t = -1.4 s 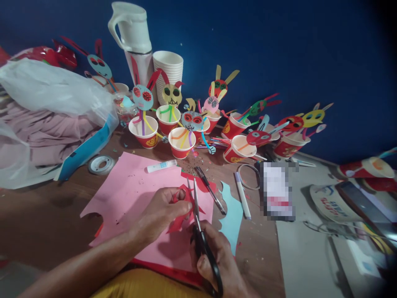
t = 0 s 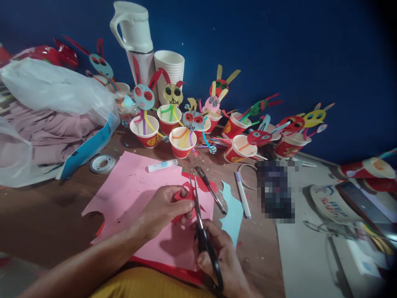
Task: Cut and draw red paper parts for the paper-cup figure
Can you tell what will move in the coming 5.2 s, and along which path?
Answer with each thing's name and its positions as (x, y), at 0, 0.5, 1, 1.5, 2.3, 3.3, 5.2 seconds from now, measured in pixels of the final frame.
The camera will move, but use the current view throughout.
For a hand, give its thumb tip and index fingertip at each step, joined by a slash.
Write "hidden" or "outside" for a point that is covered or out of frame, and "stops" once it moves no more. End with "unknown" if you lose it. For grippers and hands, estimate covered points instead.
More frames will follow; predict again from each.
right hand: (194, 254)/(188, 231) (190, 259)/(188, 230) (191, 259)/(190, 231) (189, 262)/(190, 235) (189, 264)/(189, 233) (308, 244)/(302, 221) (298, 213)/(291, 209)

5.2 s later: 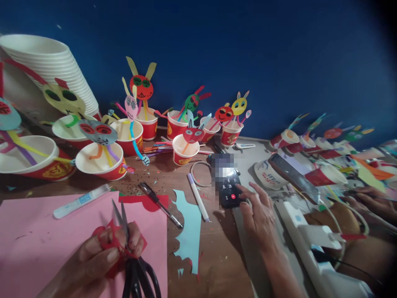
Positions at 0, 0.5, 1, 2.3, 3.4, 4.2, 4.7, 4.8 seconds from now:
black-handled scissors: hidden hidden (134, 265) (153, 277) (149, 283) stops
small red paper piece: hidden hidden (112, 247) (114, 236) (106, 236) (107, 234) (112, 232) (116, 236)
right hand: (245, 202)/(240, 198) (207, 248)/(200, 243) (165, 288)/(151, 262) outside/(140, 283) outside/(138, 294) unknown

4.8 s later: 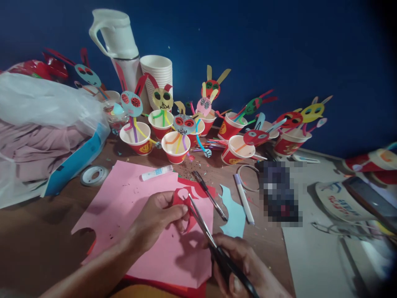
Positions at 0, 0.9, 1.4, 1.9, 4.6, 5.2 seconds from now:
black-handled scissors: (215, 247) (207, 243) (208, 245) (208, 244) (196, 240) (197, 239)
small red paper piece: (186, 203) (189, 210) (189, 209) (189, 209) (177, 205) (181, 205)
left hand: (186, 207)/(187, 216) (193, 220)/(194, 227) (195, 221)/(194, 229) (194, 221)/(194, 229) (188, 206)/(186, 222) (191, 204)/(185, 223)
right hand: (231, 287)/(200, 255) (220, 279)/(195, 259) (218, 279)/(195, 254) (219, 282)/(198, 256) (260, 252)/(249, 228) (297, 232)/(289, 221)

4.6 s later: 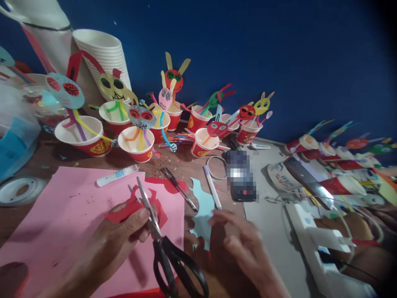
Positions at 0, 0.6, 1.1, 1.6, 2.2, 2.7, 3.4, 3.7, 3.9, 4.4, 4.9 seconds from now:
black-handled scissors: (159, 242) (160, 240) (161, 243) (157, 250) (165, 235) (162, 240) stops
small red paper piece: (138, 209) (141, 208) (138, 210) (135, 212) (143, 204) stops
left hand: (150, 208)/(149, 225) (153, 205)/(147, 227) (155, 211)/(148, 230) (156, 219)/(144, 242) (153, 214)/(149, 223) (156, 208)/(155, 223) (155, 208)/(153, 220) (155, 208)/(153, 217) (154, 210)/(153, 217) (153, 208)/(153, 220) (153, 210)/(156, 225)
right hand: (222, 236)/(213, 215) (252, 209)/(247, 201) (229, 220)/(220, 227) outside/(145, 267) (161, 270)/(153, 244) (150, 290)/(149, 244) (145, 283)/(149, 242) (146, 281)/(149, 242) (146, 280)/(149, 242) (157, 272)/(150, 244) (165, 267)/(155, 243)

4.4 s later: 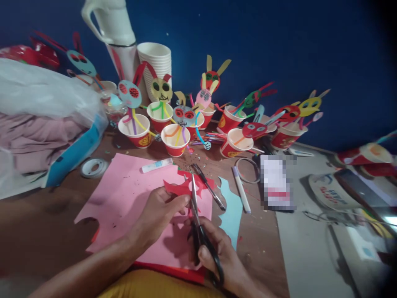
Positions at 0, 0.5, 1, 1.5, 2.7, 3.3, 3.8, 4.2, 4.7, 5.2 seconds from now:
left hand: (190, 196)/(189, 206) (189, 198)/(191, 211) (190, 198)/(190, 213) (190, 199)/(190, 213) (191, 199)/(191, 215) (192, 199)/(189, 215) (193, 200)/(191, 214) (192, 202)/(191, 213) (191, 205)/(190, 217) (189, 205)/(188, 218)
right hand: (195, 250)/(184, 227) (201, 248)/(187, 227) (201, 246)/(187, 224) (200, 245)/(186, 223) (201, 246)/(188, 227) (203, 247)/(190, 229) (202, 247)/(189, 229) stops

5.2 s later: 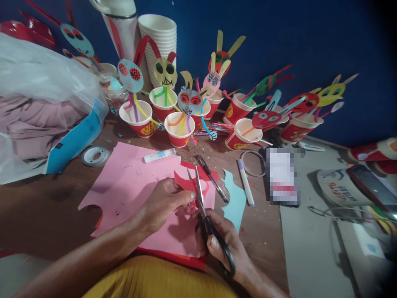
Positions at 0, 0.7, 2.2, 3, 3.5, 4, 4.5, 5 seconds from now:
left hand: (194, 196)/(193, 209) (195, 195)/(195, 207) (195, 194)/(190, 204) stops
right hand: (207, 241)/(193, 223) (203, 242)/(194, 224) (207, 242)/(192, 220) (208, 243)/(192, 220) (207, 244)/(193, 222) (206, 242)/(192, 223) (202, 249)/(193, 225) (204, 246)/(193, 226)

